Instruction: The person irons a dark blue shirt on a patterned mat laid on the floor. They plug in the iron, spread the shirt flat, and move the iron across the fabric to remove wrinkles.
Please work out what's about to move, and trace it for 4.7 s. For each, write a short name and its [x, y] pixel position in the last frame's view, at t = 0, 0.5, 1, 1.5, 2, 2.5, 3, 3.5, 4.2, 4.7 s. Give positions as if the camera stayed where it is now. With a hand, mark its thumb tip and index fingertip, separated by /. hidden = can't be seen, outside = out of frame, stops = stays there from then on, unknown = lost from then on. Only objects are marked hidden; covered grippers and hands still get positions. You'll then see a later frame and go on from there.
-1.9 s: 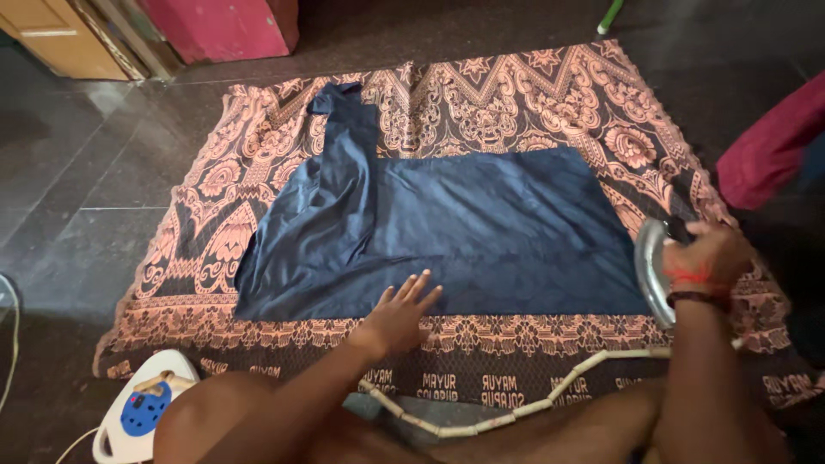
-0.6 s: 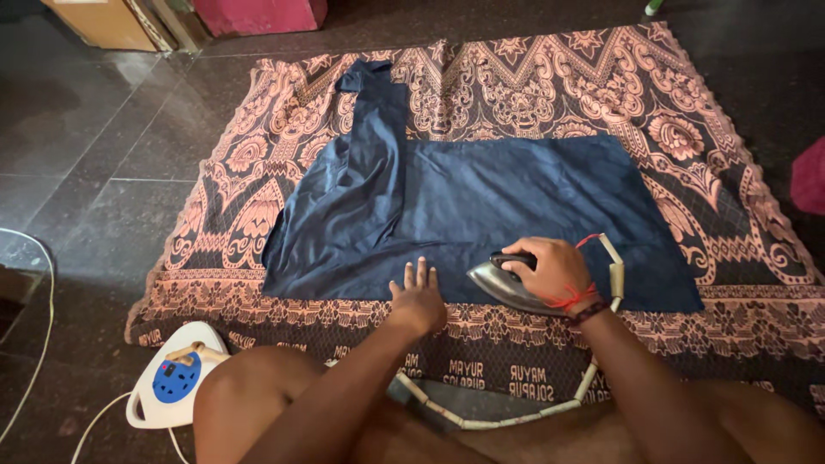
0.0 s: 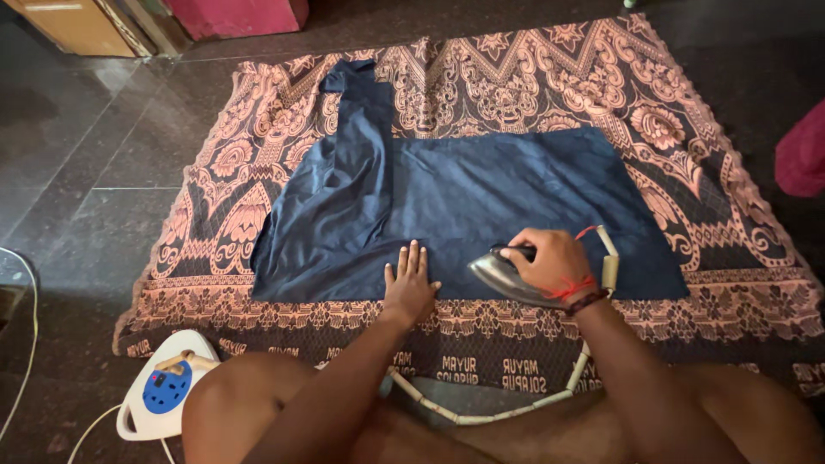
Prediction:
steel iron with black handle: [516, 276] [576, 263] [538, 273] [600, 260] [590, 270] [506, 292] [484, 275] [420, 262] [367, 262] [343, 269]
left hand: [439, 284]/[421, 248] [438, 283]/[421, 246] [436, 285]/[420, 246] [434, 285]/[420, 247] [434, 283]/[418, 246] [427, 283]/[420, 253] [285, 264]/[270, 268] [294, 245]/[278, 238] [290, 233]/[278, 229] [281, 233]/[267, 242]
right hand: [506, 251]/[514, 246] [570, 221]/[590, 233] [518, 249]/[544, 251] [597, 216]/[620, 238] [579, 228]/[600, 245] [483, 276]/[509, 272] [467, 251]/[491, 249] [404, 242]/[427, 238] [351, 245]/[372, 238] [326, 252]/[347, 245]

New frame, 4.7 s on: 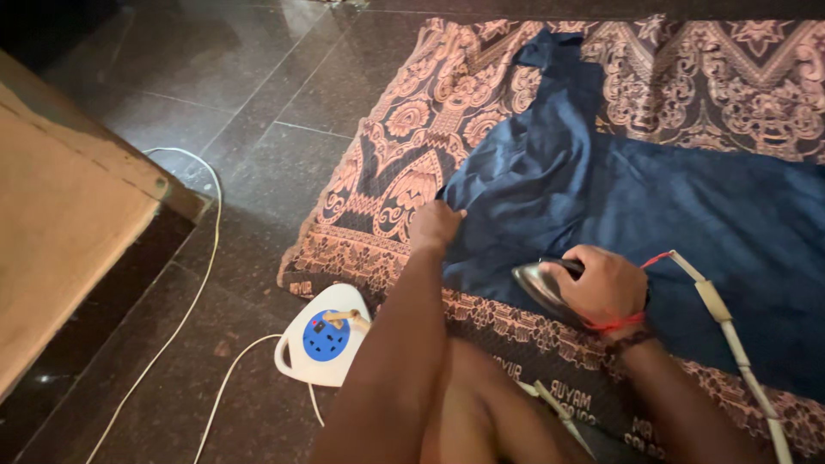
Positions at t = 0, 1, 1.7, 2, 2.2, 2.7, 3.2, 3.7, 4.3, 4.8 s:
steel iron with black handle: [557, 289] [490, 283] [495, 285] [569, 296] [650, 318] outside outside hidden hidden hidden
dark blue shirt: [644, 232] [644, 232] [644, 232] [644, 232] [644, 232] [644, 232] [644, 232] [644, 232] [651, 247] [646, 237]
left hand: [468, 214]/[447, 218] [435, 259]/[412, 249] [435, 251]/[414, 244] [438, 252]/[416, 249] [438, 253]/[414, 248] [430, 261]/[403, 265] [435, 260]/[409, 258] [460, 223]/[446, 210] [498, 220]/[491, 197] [491, 230]/[502, 216]
right hand: [543, 263]/[567, 261] [478, 260]/[501, 254] [480, 259]/[506, 255] [549, 261]/[579, 260] [630, 272]/[663, 279] outside outside outside [629, 332]/[633, 296] [525, 235]/[500, 201]

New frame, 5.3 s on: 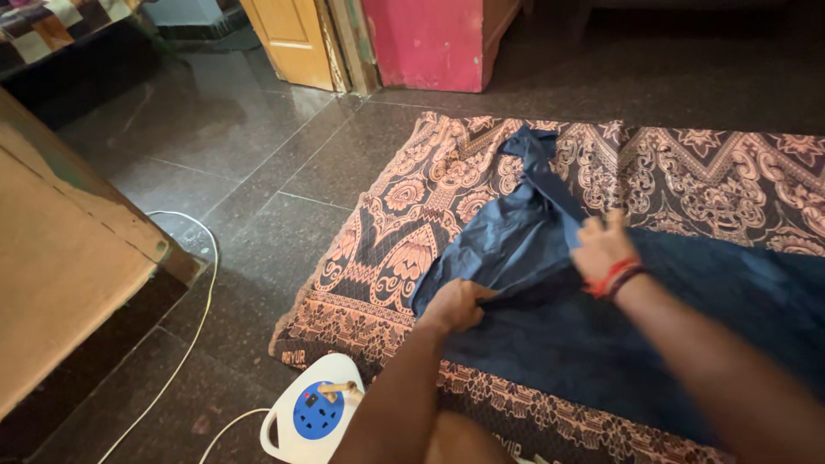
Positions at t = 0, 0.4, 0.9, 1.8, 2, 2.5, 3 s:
dark blue shirt: [619, 316] [639, 317] [632, 316] [638, 319] [635, 320] [632, 315] [660, 324]
left hand: [477, 310]/[497, 292] [487, 309]/[497, 294] [499, 315]/[497, 310] [502, 300]/[500, 288] [503, 304]/[502, 293] [506, 311]/[501, 306] [518, 366]/[523, 342]
right hand: [583, 256]/[587, 256] [737, 326]/[728, 306] [600, 305]/[584, 277] [623, 310]/[612, 296] [619, 306]/[611, 283] [695, 325]/[690, 317] outside/[742, 436]

